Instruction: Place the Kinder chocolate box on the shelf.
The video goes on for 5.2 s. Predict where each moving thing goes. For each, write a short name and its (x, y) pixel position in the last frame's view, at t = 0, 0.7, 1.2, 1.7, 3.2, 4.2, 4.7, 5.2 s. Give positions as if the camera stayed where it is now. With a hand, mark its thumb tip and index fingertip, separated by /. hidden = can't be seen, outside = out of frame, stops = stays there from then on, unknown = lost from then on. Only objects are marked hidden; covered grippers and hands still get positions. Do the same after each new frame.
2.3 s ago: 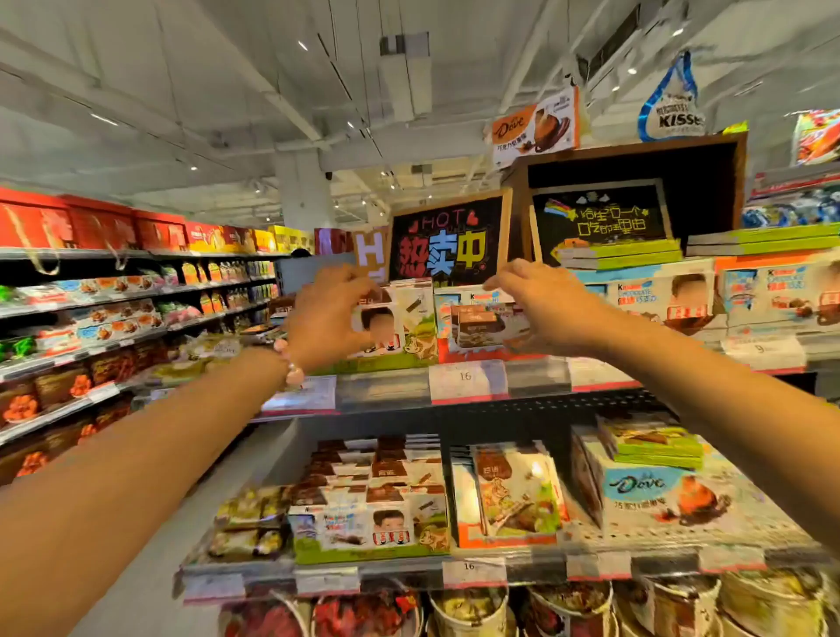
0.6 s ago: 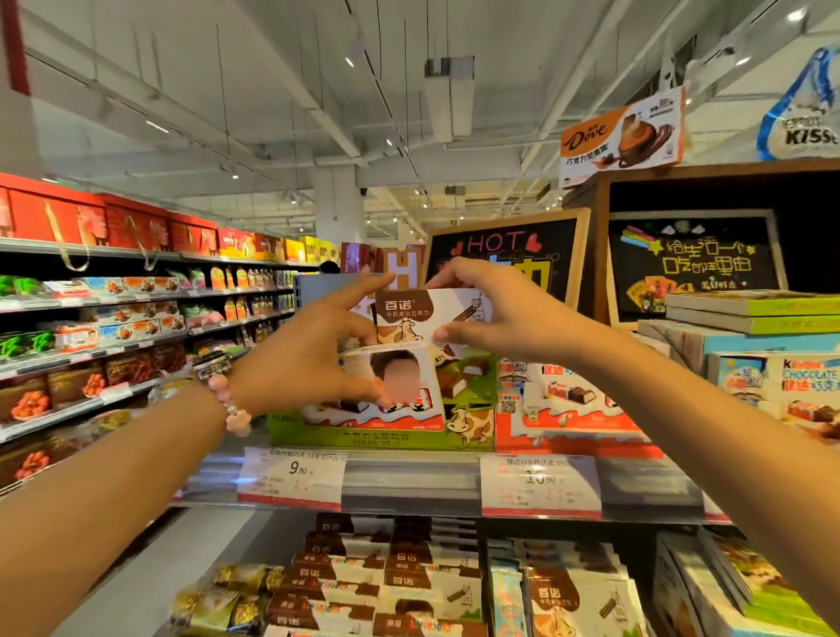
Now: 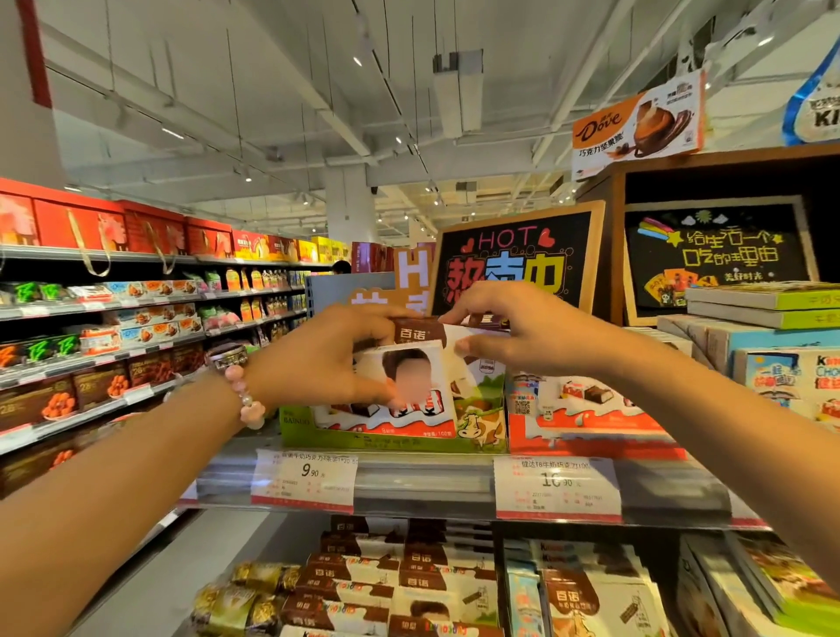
green and white Bino chocolate box: (449, 368) (446, 389) stops
Kinder chocolate box: (385, 390) (434, 328) (639, 335) (606, 378) stops
Kinder chocolate box: hidden hidden hidden hidden hidden (453, 248) (621, 295) (624, 266)
left hand: (407, 406)/(384, 377) (365, 353)/(396, 317) (450, 367)/(456, 322) (448, 375)/(459, 313) (431, 389)/(437, 319) (431, 382)/(431, 322) (473, 351)/(493, 301) (539, 340)/(518, 290)
right hand: (444, 329)/(435, 318) (437, 245)/(430, 255) (673, 261)/(657, 279) (641, 306)/(634, 312) (487, 284)/(482, 283) (503, 210)/(500, 216) (680, 251)/(668, 263) (701, 228)/(692, 240)

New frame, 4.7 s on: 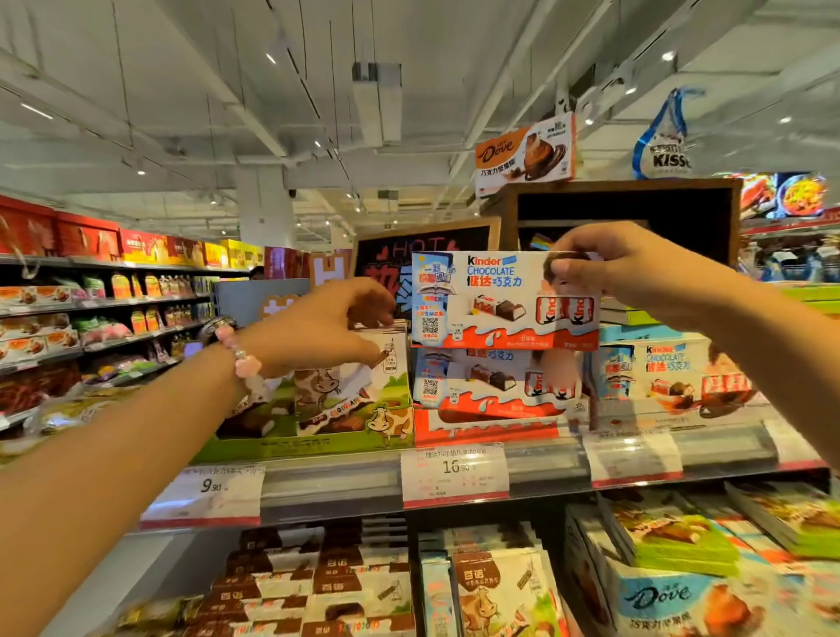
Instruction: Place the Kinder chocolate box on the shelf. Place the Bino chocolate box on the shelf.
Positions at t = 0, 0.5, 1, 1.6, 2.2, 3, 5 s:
Kinder chocolate box: (505, 301) (508, 276) (484, 277) (469, 273) (472, 277) (478, 327) hidden
left hand: (381, 354)/(399, 307) (440, 342)/(424, 296) (455, 362)/(438, 355) (461, 369)/(448, 358) (467, 371)/(458, 363) (442, 367)/(423, 275) unknown
right hand: (548, 264)/(540, 274) (563, 246)/(557, 255) (532, 251)/(527, 253) (521, 256)/(515, 263) (522, 257)/(516, 262) (524, 301)/(503, 296) (767, 287)/(792, 301)

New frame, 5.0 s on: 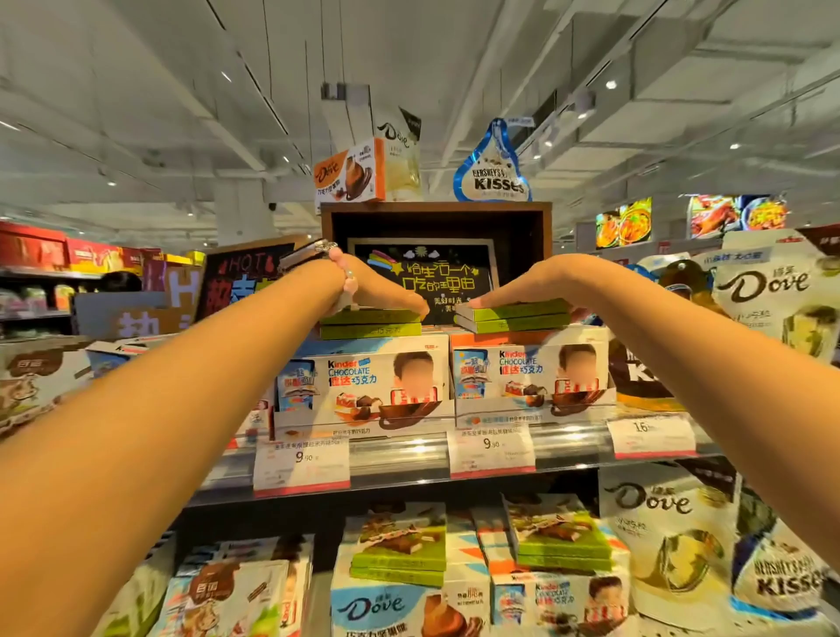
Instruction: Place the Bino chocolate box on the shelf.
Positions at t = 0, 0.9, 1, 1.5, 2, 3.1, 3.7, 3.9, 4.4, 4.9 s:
stack of green Bino chocolate boxes: (371, 322) (381, 313) (380, 311) (331, 272) (131, 245) outside outside outside outside outside
stack of green Bino chocolate boxes: (513, 315) (514, 313) (510, 310) (471, 283) (343, 270) outside outside outside outside outside
right hand: (472, 304)/(514, 318) (491, 291)/(519, 307) (505, 286)/(519, 301) (480, 270)/(479, 275) (362, 254)/(355, 264) outside/(23, 201) outside outside outside outside

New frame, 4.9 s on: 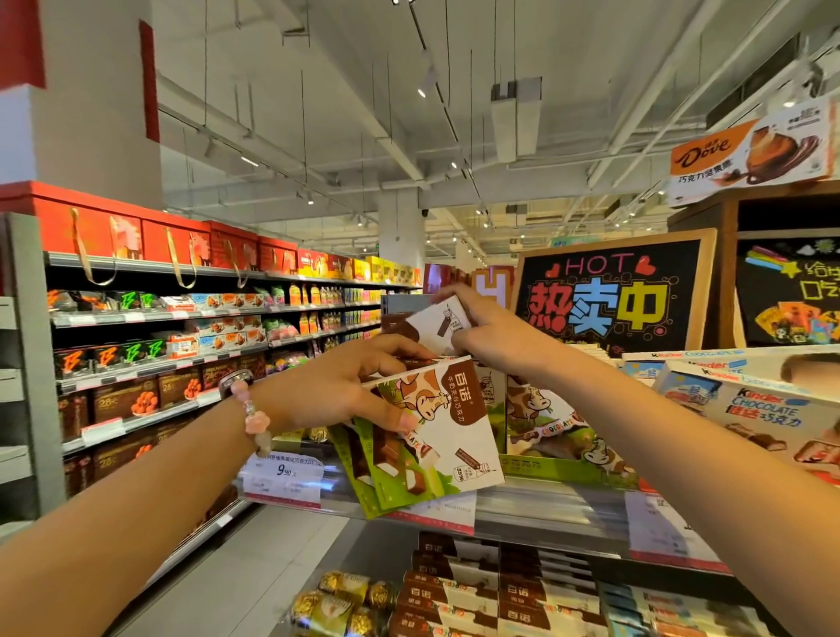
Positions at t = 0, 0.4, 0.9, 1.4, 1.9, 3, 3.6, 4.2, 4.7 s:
stack of green Bino chocolate boxes: (420, 435) (417, 430) (435, 434) (476, 343) (614, 244) (576, 275) (584, 307) (565, 340) (562, 348)
stack of green Bino chocolate boxes: (433, 339) (452, 345) stops
left hand: (418, 421)/(430, 408) (416, 425)/(425, 401) (437, 415)/(447, 389) (465, 379)/(462, 324) (559, 422)/(534, 362) (564, 396)/(557, 361) (557, 395)/(537, 359) (557, 392)/(541, 352) (558, 390)/(550, 306)
right hand: (450, 342)/(431, 302) (471, 331)/(459, 316) (450, 318)/(453, 305) (493, 344)/(495, 329) (601, 252)/(625, 212) (583, 278)/(585, 258) (593, 297)/(563, 269) (575, 328)/(548, 311) (572, 308)/(575, 327)

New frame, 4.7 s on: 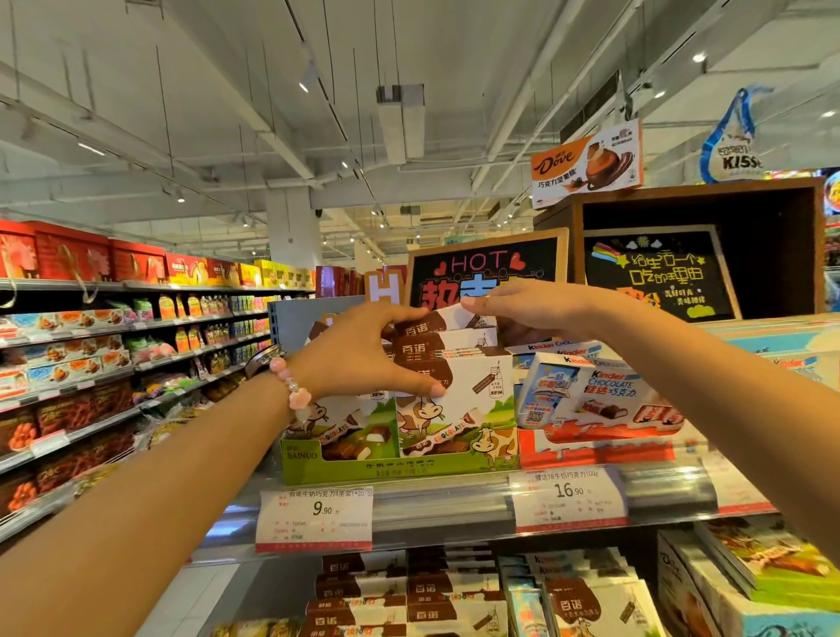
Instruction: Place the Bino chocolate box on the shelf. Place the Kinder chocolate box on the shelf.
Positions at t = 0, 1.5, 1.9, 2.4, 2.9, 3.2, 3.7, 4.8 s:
Kinder chocolate box: hidden (807, 386) (807, 386) (818, 380) outside outside (775, 322) (610, 448)
Kinder chocolate box: hidden outside outside outside outside outside outside (665, 245)
left hand: (444, 386)/(433, 304) (464, 400)/(453, 317) (690, 354)/(647, 317) (828, 389)/(797, 354) (835, 347)/(827, 332) outside (812, 321)/(754, 284) (662, 438)/(593, 414)
right hand: (453, 305)/(459, 322) (548, 300)/(535, 284) (770, 285)/(747, 281) outside outside outside outside (691, 248)/(704, 201)

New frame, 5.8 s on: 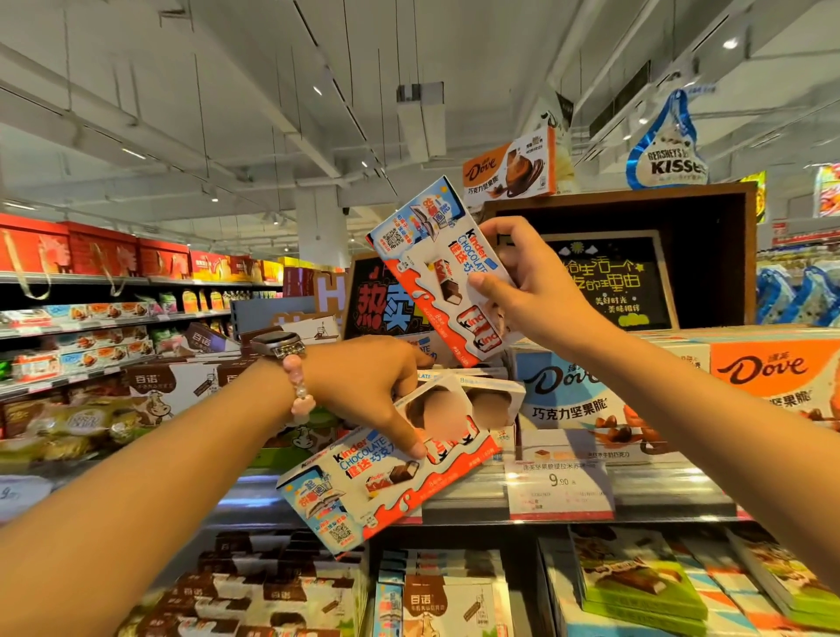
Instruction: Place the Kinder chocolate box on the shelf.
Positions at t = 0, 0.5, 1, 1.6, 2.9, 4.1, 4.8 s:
Kinder chocolate box: (388, 465) (391, 457) (377, 432) (450, 330) (443, 291) (443, 309) (432, 331)
Kinder chocolate box: (449, 272) (431, 326) (430, 355) hidden hidden hidden hidden
left hand: (425, 451)/(369, 422) (425, 451)/(368, 426) (411, 418)/(405, 401) (429, 363)/(405, 316) (432, 393)/(418, 354) (417, 317)/(426, 301) (402, 318)/(417, 305)
right hand: (468, 271)/(476, 230) (435, 318)/(419, 281) (437, 343)/(407, 340) (475, 280)/(446, 246) (473, 263)/(467, 239) (506, 308)/(497, 306) (494, 313)/(493, 327)

